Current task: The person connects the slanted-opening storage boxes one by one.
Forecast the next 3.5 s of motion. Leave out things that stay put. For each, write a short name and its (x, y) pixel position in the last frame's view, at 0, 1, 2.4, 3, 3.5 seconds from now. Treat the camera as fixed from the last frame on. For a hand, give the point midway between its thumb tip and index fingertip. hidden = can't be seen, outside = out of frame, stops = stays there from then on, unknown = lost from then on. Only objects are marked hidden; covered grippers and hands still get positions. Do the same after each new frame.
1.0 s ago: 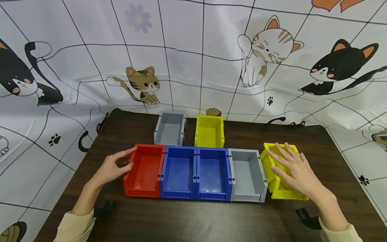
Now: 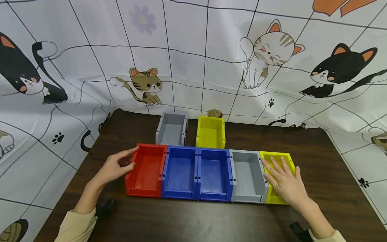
yellow storage bin: (211, 132) (211, 132) (210, 133) (219, 130) (236, 125)
right hand: (259, 167) (233, 134) (217, 129) (228, 123) (246, 117)

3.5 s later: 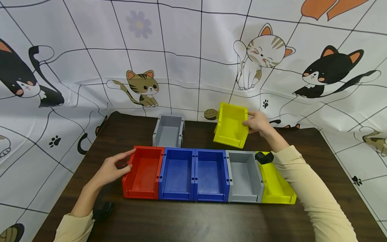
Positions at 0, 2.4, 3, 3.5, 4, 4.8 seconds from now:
yellow storage bin: (232, 126) hidden (300, 171) (300, 171) stops
left hand: (132, 158) (119, 151) stops

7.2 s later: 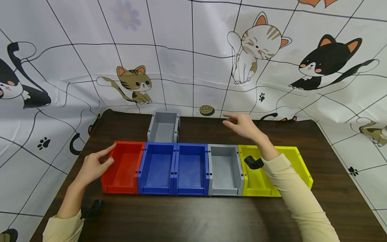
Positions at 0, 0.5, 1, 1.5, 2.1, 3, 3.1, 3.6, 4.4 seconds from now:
gray storage bin: (164, 127) (164, 127) (164, 127) (164, 127) (164, 128) (177, 117) (181, 115) (206, 112) (249, 119)
right hand: (221, 119) (201, 116) (180, 116) (175, 119) (173, 124) (187, 109) (192, 107) (217, 104) (260, 112)

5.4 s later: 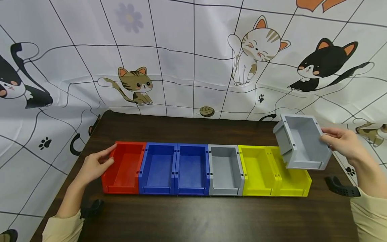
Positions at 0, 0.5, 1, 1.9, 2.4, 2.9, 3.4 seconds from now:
gray storage bin: (302, 142) (326, 155) (333, 166) (327, 167) stops
right hand: (314, 134) (338, 147) (343, 156) (337, 156) (339, 155) (335, 150) (304, 146)

